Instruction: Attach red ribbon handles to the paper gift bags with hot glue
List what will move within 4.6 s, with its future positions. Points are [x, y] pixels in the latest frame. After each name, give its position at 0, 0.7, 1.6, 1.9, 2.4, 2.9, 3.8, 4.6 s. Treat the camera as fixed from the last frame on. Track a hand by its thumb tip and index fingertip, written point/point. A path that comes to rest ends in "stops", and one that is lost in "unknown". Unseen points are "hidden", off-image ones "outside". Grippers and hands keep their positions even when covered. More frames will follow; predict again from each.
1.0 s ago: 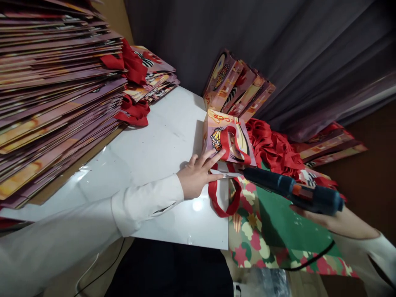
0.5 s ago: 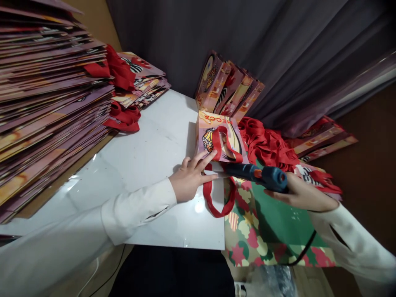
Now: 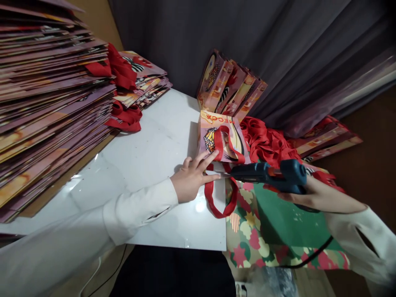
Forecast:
blue hot glue gun: [277, 176] [294, 182] [292, 196] [300, 201] stops
right hand: [279, 193]/[275, 182] [294, 195]/[299, 197] [296, 207]/[302, 219] [249, 178]/[248, 174] [302, 260]/[297, 277] [317, 253]/[301, 233] [260, 280]/[254, 286] [262, 255]/[247, 228]

